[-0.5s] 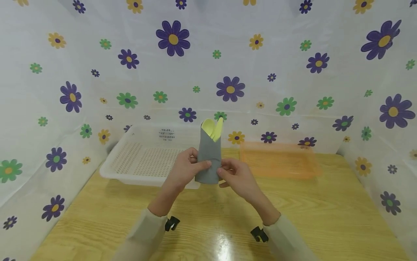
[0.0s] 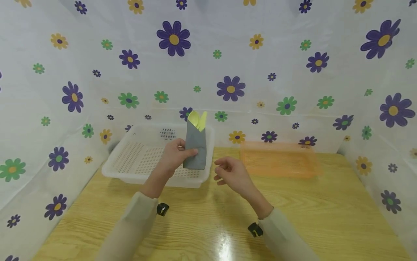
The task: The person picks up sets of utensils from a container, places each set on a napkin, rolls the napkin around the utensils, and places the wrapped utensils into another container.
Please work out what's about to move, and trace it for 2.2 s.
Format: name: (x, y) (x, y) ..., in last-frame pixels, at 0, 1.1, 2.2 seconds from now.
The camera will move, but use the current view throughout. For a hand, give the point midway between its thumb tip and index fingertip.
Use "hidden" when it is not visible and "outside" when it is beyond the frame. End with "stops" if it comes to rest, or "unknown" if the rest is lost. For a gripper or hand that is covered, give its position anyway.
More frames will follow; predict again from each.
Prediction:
gray napkin bundle with yellow utensils: (195, 141) (198, 159) hidden
left hand: (188, 150) (188, 160) unknown
right hand: (208, 165) (207, 177) unknown

